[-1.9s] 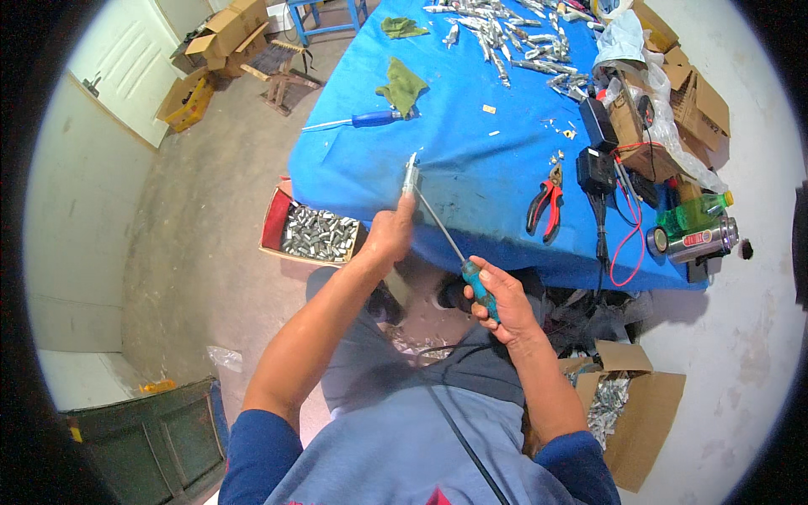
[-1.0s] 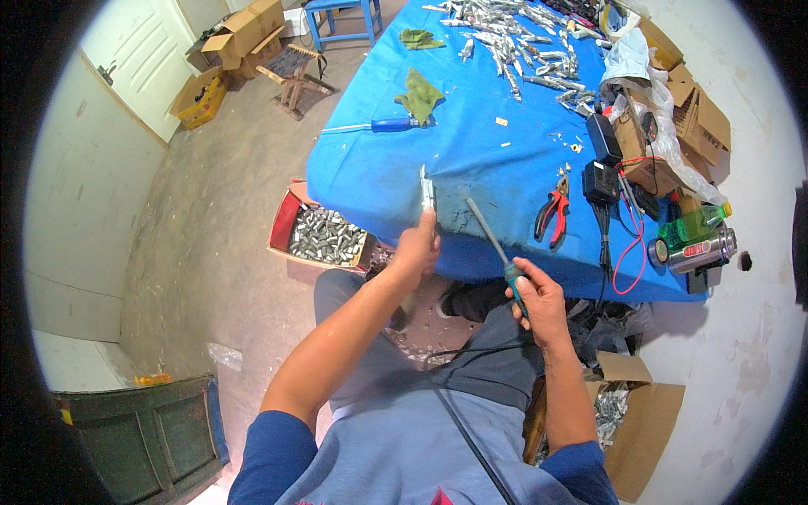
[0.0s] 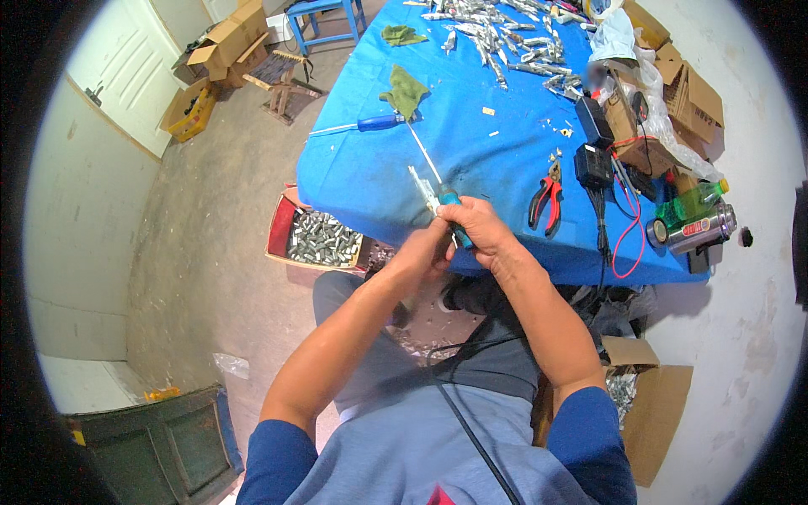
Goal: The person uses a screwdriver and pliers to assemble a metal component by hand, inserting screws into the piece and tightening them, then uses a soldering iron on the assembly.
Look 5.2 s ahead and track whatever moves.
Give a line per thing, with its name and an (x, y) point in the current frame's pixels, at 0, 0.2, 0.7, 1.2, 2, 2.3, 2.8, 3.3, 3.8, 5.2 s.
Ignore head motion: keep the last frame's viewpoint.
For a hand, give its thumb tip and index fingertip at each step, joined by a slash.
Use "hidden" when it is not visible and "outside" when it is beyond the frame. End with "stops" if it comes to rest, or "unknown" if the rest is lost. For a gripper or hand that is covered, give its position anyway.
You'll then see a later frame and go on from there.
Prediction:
teal-handled screwdriver: (439, 182) (446, 166) (445, 166) (443, 171) (485, 120) (521, 209) (505, 226) (500, 226) (500, 229) (499, 218)
long silver metal component: (431, 199) (443, 189) (453, 190) (448, 188) (446, 170) (441, 175) stops
left hand: (447, 214)/(446, 253) (456, 222)/(442, 247) (403, 173)/(388, 185) (427, 197)/(408, 194) (427, 194)/(414, 192) (425, 195)/(414, 194) (429, 194)/(416, 194) (429, 194)/(417, 193) (427, 186)/(414, 190) (427, 186)/(414, 189)
right hand: (442, 206)/(438, 213) (451, 194)/(447, 196) (479, 191)/(474, 192) (475, 189)/(472, 188) (500, 153)/(506, 150) (549, 246)/(546, 218) (533, 260)/(528, 235) (524, 260)/(521, 235) (524, 244)/(516, 234) (528, 239)/(523, 223)

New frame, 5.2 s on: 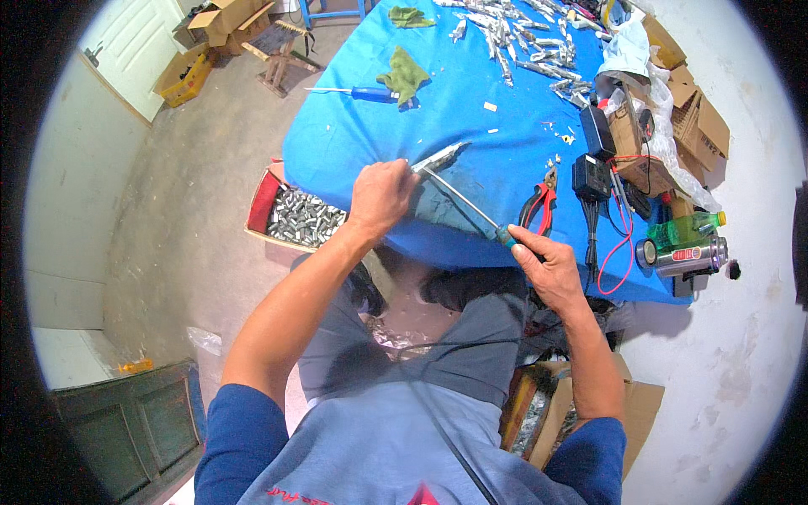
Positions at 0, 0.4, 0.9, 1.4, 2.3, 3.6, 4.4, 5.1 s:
teal-handled screwdriver: (489, 221) (492, 214) (497, 202) (496, 213) (492, 202) (438, 131) (439, 191) (490, 157)
long silver metal component: (431, 162) (430, 162) (426, 163) (429, 161) (427, 160) (415, 165) (456, 235) (438, 201)
left hand: (417, 178)/(402, 179) (419, 180)/(404, 181) (419, 178)/(402, 181) (419, 178)/(402, 181) (416, 180)/(400, 183) (414, 188)/(401, 192) (416, 221)/(397, 225) (427, 219)/(412, 246)
right hand: (517, 248)/(513, 229) (521, 243)/(517, 220) (531, 217)/(518, 209) (522, 236)/(519, 216) (523, 218)/(513, 208) (416, 157)/(428, 160) (465, 231)/(451, 225) (480, 173)/(469, 181)

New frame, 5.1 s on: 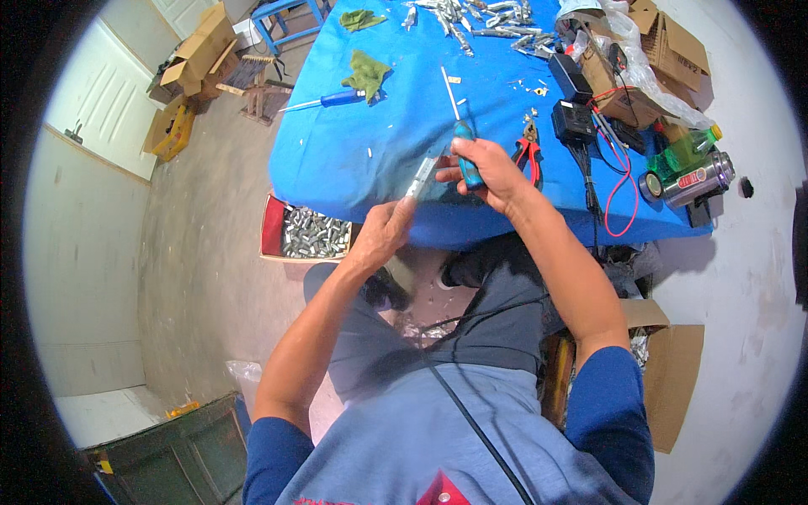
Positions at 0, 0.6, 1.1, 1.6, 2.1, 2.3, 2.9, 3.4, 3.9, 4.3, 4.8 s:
teal-handled screwdriver: (460, 125) (433, 163) (428, 157) (415, 136) (431, 115) (466, 103) (505, 194) (508, 195) (506, 184) (497, 164) (496, 170)
long silver metal component: (420, 179) (412, 207) (424, 200) (437, 173) (434, 163) (432, 160) (433, 154) (433, 154) stops
left hand: (413, 198)/(408, 229) (440, 220)/(436, 244) (432, 218)/(423, 238) (408, 169)/(390, 169) (411, 175)/(397, 169) (413, 175)/(397, 169) (423, 178)/(406, 176) stops
right hand: (453, 142)/(447, 153) (428, 204)/(428, 193) (436, 199)/(434, 190) (449, 169)/(441, 161) (441, 137)/(443, 128) (485, 139)/(484, 127) (540, 229)/(534, 198) (542, 226)/(536, 200) (546, 209)/(534, 184) (540, 184)/(526, 162) (534, 197)/(524, 170)

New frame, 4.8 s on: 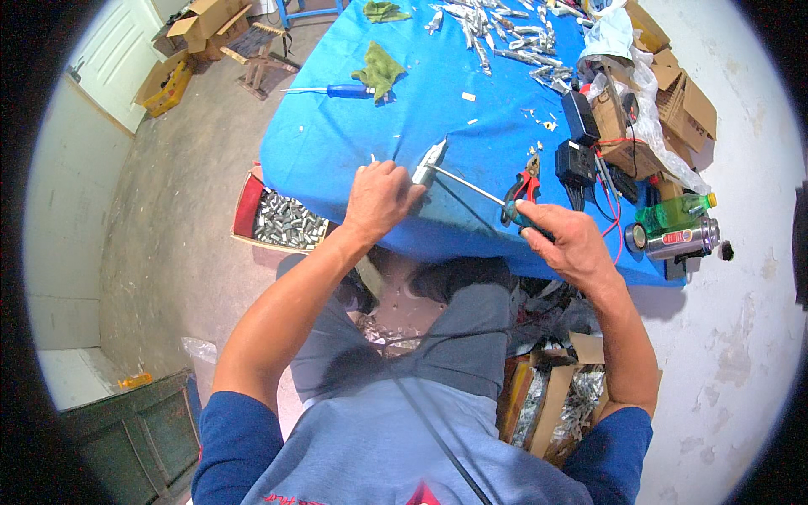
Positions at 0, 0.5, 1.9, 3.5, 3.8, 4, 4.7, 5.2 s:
teal-handled screwdriver: (496, 202) (496, 221) (501, 213) (492, 232) stops
left hand: (421, 190)/(402, 188) (422, 193)/(402, 188) (419, 195)/(399, 191) (414, 200)/(394, 194) stops
right hand: (529, 236)/(525, 207) (528, 232)/(515, 224) (531, 244)/(525, 221) (524, 244)/(512, 234) (518, 255)/(516, 232) stops

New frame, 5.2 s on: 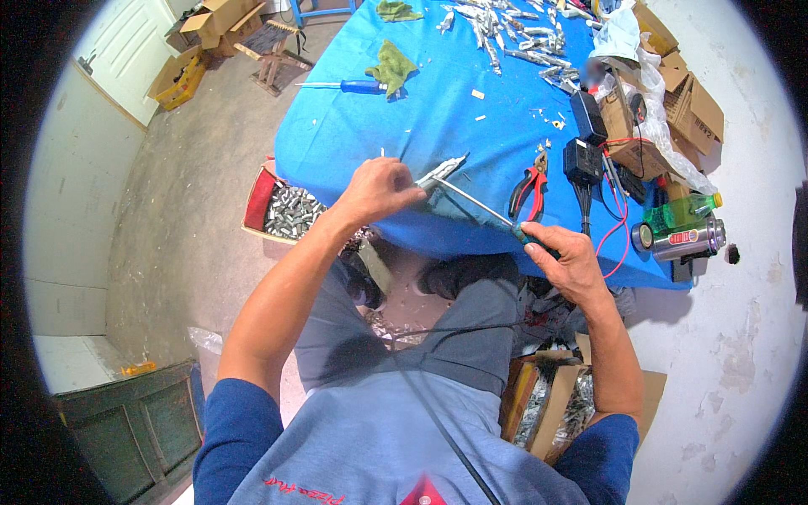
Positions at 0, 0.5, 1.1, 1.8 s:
teal-handled screwdriver: (502, 220) (507, 224) (455, 179) (433, 180)
long silver metal component: (436, 175) (438, 181) (434, 201) (437, 224)
left hand: (420, 195)/(405, 187) (411, 191)/(404, 185) (413, 228)/(405, 224) (405, 220)/(393, 204)
right hand: (530, 250)/(526, 227) (535, 248)/(533, 225) (433, 214)/(439, 211) (454, 224)/(440, 215)

